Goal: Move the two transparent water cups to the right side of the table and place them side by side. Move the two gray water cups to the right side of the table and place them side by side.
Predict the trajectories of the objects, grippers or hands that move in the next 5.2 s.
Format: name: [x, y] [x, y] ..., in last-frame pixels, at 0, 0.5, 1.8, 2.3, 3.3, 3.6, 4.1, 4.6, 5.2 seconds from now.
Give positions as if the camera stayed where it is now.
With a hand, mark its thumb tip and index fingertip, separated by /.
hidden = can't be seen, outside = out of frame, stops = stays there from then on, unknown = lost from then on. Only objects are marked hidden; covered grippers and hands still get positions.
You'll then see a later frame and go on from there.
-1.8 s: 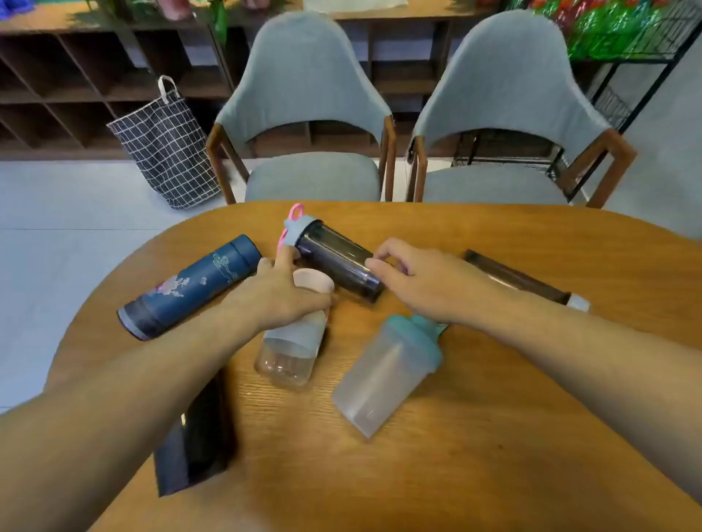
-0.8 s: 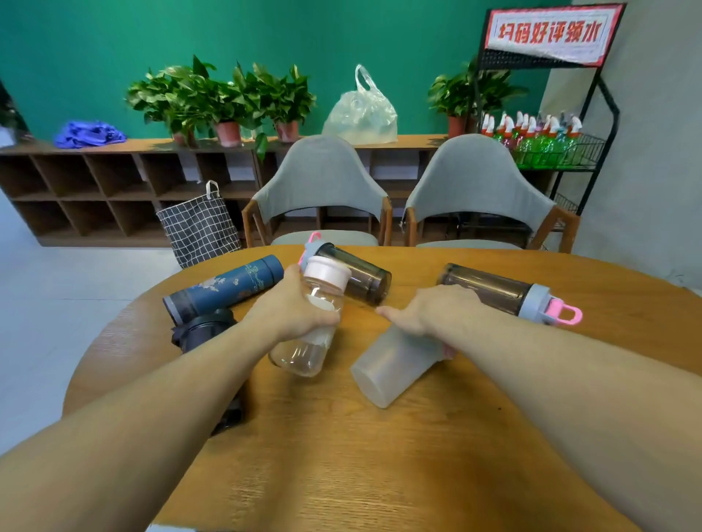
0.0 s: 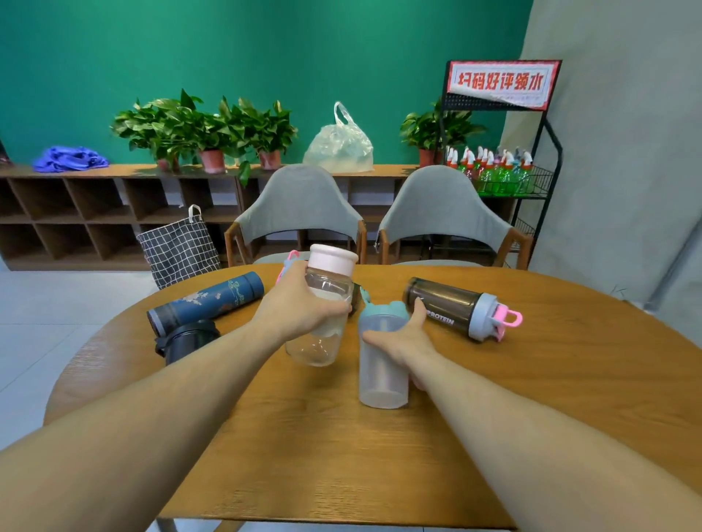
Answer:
clear bottle with pale pink lid and white sleeve: [322, 307] [436, 258] [569, 268] stops
translucent shaker with teal lid: [384, 355] [486, 280] [608, 274] [612, 275] [610, 282] [613, 272] stops
gray shaker with pink cap: [294, 267] [294, 267] [294, 267] [294, 267] [294, 267] [294, 267] [294, 267] [294, 267] [334, 279]
left hand: [353, 307]/[329, 272] [466, 255]/[427, 222] [586, 275]/[554, 245] [619, 245]/[561, 221] [646, 259]/[642, 242] [624, 243]/[619, 232] [506, 251]/[499, 249] [401, 266]/[395, 271] [341, 259]/[300, 262]
right hand: [365, 334]/[421, 298] [466, 278]/[520, 233] [599, 278]/[633, 252] [601, 274]/[638, 244] [607, 277]/[631, 250] [609, 269]/[655, 233] [557, 267]/[563, 245] [465, 304]/[469, 268] [436, 317]/[438, 285]

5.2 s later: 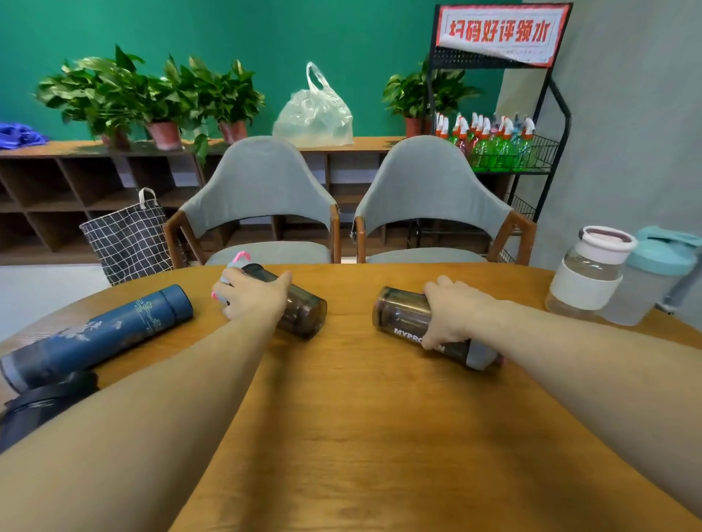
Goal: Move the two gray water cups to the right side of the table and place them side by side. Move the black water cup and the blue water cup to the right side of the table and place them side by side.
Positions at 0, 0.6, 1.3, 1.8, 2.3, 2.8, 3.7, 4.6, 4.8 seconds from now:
gray shaker with pink cap: [276, 299] [286, 297] [332, 318] [465, 294] [637, 303] [653, 305] [631, 306] stops
gray shaker with pink cap and raised loop: [432, 327] [435, 328] [486, 344] [583, 308] outside outside stops
left hand: [289, 269]/[235, 273] [303, 275]/[263, 295] [360, 309]/[311, 298] [502, 317]/[451, 282] [683, 346]/[603, 277] [695, 347]/[632, 281] [647, 354]/[570, 302] [205, 403]/[184, 377] [126, 402]/[68, 355]
right hand: [420, 349]/[423, 300] [413, 313]/[402, 312] [454, 342]/[506, 283] [563, 327]/[602, 285] outside outside outside [264, 368]/[282, 338] [194, 372]/[216, 341]

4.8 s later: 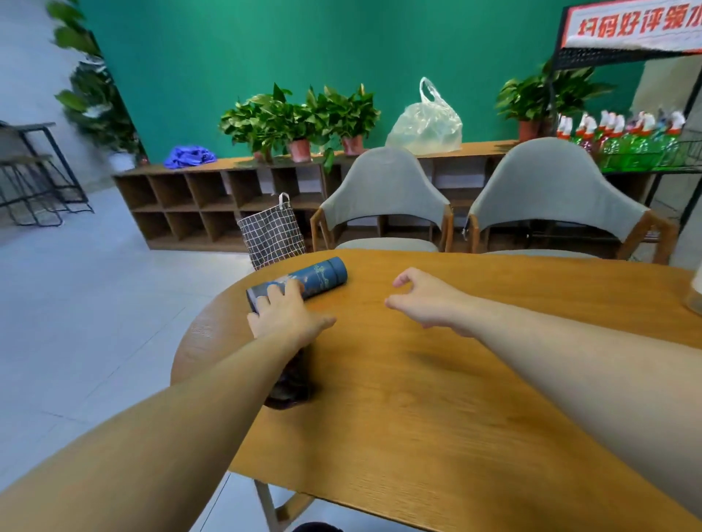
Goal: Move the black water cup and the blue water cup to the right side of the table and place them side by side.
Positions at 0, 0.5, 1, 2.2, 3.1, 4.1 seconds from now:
black water bottle: [290, 375] [276, 353] [238, 351] [456, 302] outside outside
blue patterned thermos: [301, 282] [301, 282] [297, 288] [558, 279] outside outside
left hand: [336, 315]/[300, 285] [309, 314]/[264, 299] [266, 315]/[231, 291] [492, 290]/[425, 232] outside outside
right hand: [384, 297]/[390, 284] [320, 280]/[328, 258] [296, 274]/[304, 276] [525, 274]/[584, 198] outside outside

